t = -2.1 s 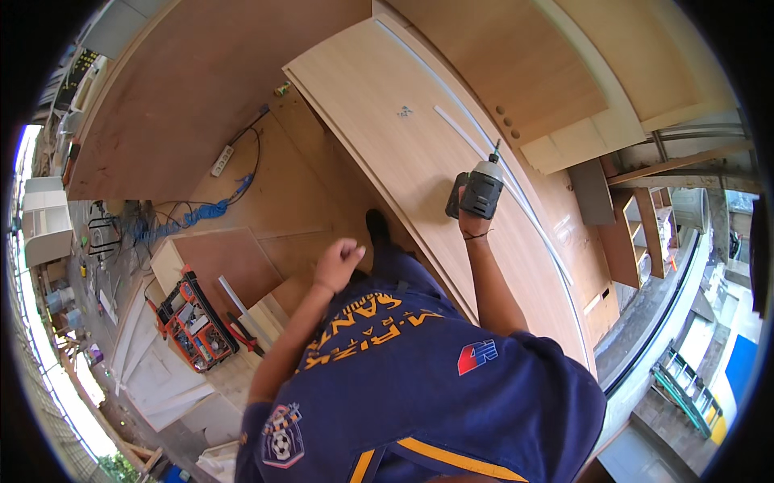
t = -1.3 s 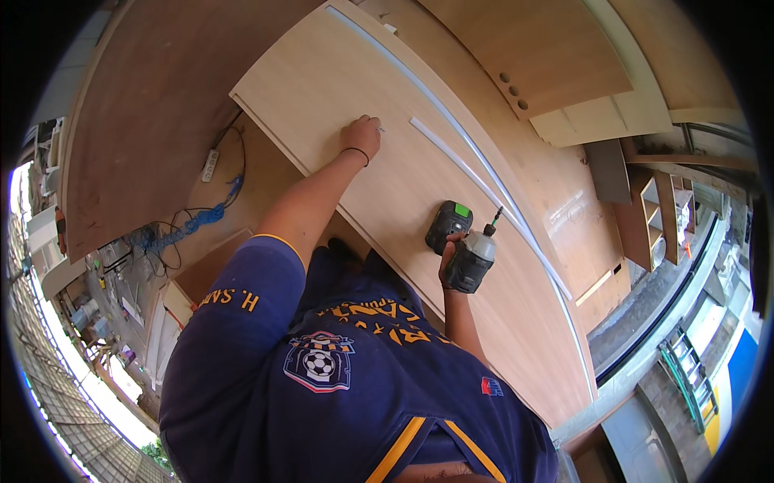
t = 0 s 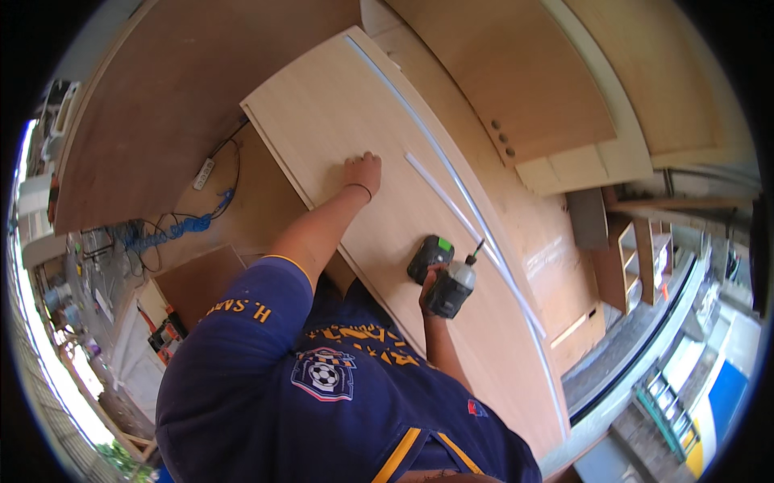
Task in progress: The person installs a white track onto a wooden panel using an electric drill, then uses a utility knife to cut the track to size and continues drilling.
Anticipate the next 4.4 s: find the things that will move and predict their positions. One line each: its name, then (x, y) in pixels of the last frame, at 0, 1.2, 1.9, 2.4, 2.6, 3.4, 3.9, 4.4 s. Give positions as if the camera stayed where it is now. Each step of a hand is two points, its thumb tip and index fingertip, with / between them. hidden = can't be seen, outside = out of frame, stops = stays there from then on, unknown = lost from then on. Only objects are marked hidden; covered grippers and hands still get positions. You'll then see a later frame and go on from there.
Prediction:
cordless drill: (447, 283) (455, 247) (247, 399) (246, 402) (249, 399) (238, 375) (245, 368) (234, 359)
white track strip: (272, 384) (272, 384) (272, 384) (272, 384) (272, 384) (272, 383) (286, 396) (286, 392)
left hand: (373, 169)/(373, 166) (286, 302)/(290, 300) (239, 404)/(238, 399) (239, 410)/(240, 405) (241, 400)/(242, 397) (265, 372)/(261, 374) (282, 388)/(279, 389) (270, 372)/(270, 374)
right hand: (431, 268)/(436, 268) (430, 253)/(438, 230) (261, 405)/(245, 399) (260, 407)/(247, 403) (260, 402)/(245, 398) (254, 382)/(242, 377) (262, 375)/(251, 371) (248, 366)/(242, 360)

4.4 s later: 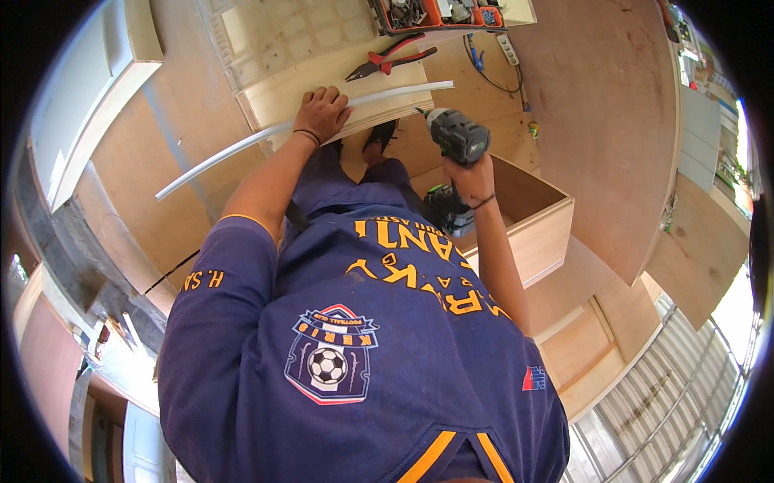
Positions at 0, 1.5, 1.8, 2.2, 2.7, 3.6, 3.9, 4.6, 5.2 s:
cordless drill: (460, 140) (446, 106) (445, 106) (446, 105) stops
white track strip: (302, 121) (288, 128) stops
right hand: (445, 158)/(448, 144) (440, 128)/(442, 121) (440, 125)/(441, 117) (440, 126)/(442, 116) (444, 123)/(444, 116) stops

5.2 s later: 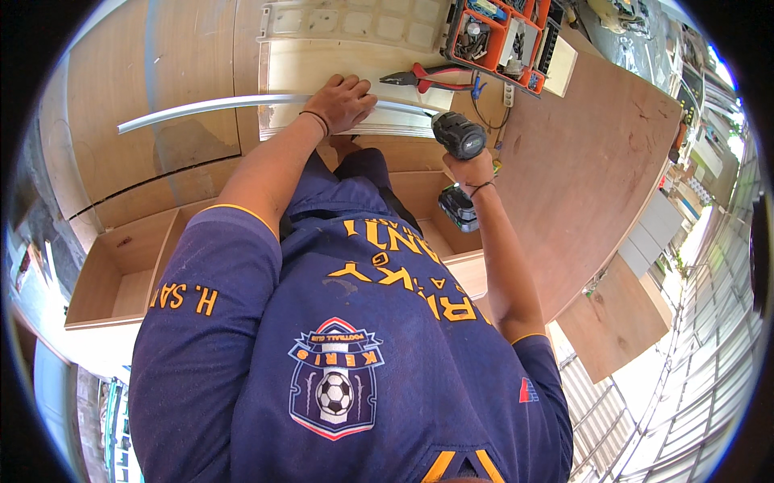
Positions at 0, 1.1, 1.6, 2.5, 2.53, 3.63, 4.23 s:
cordless drill: (460, 138) (461, 139) (461, 136) (461, 137) (459, 137) (463, 127) (467, 114)
white track strip: (288, 99) (286, 100) (284, 99) (284, 99) (283, 99) (294, 91) (299, 86)
right hand: (449, 158)/(451, 146) (450, 156)/(453, 141) (452, 156)/(453, 141) (453, 154)/(455, 140) (453, 154)/(455, 140) (457, 146)/(453, 124) (463, 135)/(462, 128)

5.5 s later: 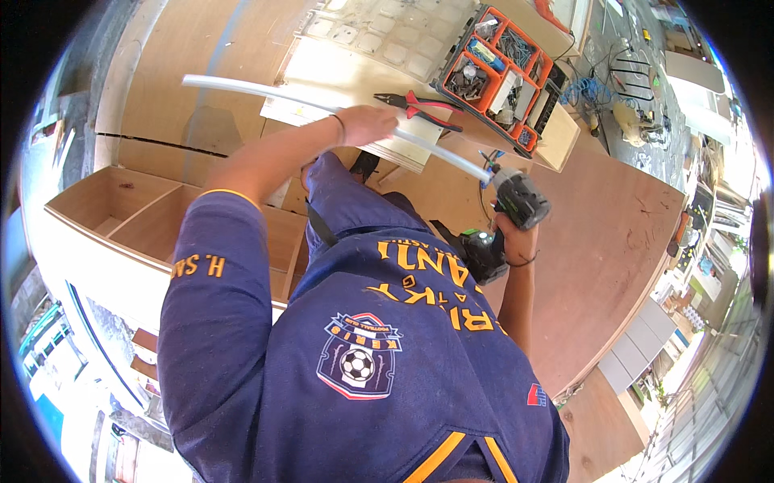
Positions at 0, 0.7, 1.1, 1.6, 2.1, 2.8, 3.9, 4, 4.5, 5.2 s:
cordless drill: (515, 205) (523, 217) (506, 200) (461, 190) (353, 133) (359, 116) stops
white track strip: (351, 115) (371, 123) (361, 118) (392, 132) (390, 130) (335, 109) stops
left hand: (389, 139)/(389, 127) (415, 140)/(418, 133) (282, 101)/(279, 85) (318, 111)/(319, 100) (322, 89)/(317, 84) (329, 91)/(326, 90) stops
right hand: (499, 217)/(503, 195) (503, 227)/(509, 204) (488, 215)/(493, 190) (440, 207)/(446, 180) (344, 156)/(357, 147) (351, 134)/(362, 130) (353, 137)/(363, 129) (354, 137)/(363, 129) (353, 133)/(361, 128) (354, 131)/(354, 119)

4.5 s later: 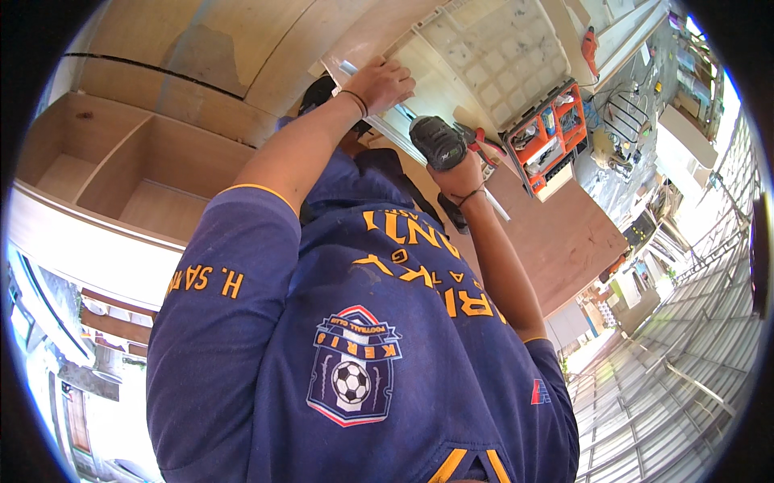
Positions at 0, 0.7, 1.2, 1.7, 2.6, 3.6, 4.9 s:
right hand: (430, 157)/(433, 150) (432, 157)/(433, 142) (433, 159)/(433, 145) (433, 158)/(433, 142) (433, 159)/(433, 143) (436, 157)/(442, 143) (435, 157)/(442, 132)

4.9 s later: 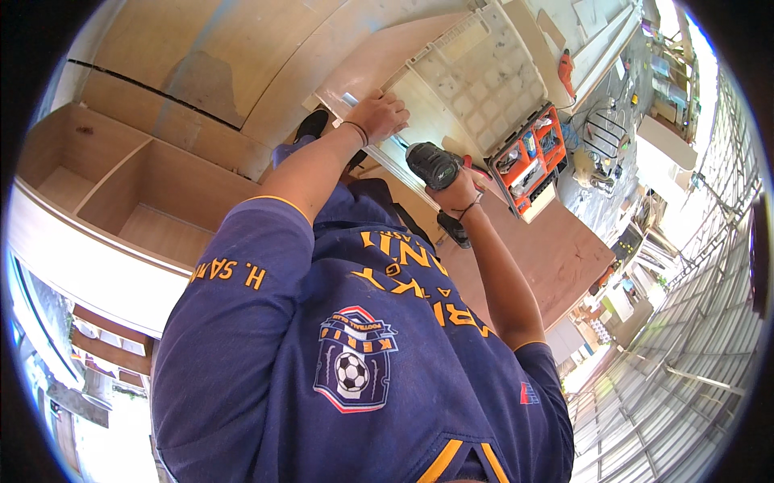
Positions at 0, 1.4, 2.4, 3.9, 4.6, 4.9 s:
cordless drill: (434, 168) (496, 260) (484, 265) (325, 85) hidden hidden
white track strip: (402, 142) (425, 162) (413, 146) (141, 134) (108, 161) (101, 156)
left hand: (403, 124)/(398, 120) (396, 140)/(397, 135) (307, 86)/(308, 82) (211, 213)/(209, 214) (171, 181)/(178, 187) (151, 163)/(163, 172)
right hand: (427, 183)/(432, 160) (481, 262)/(491, 252) (468, 266)/(479, 257) (304, 112)/(290, 50) unknown

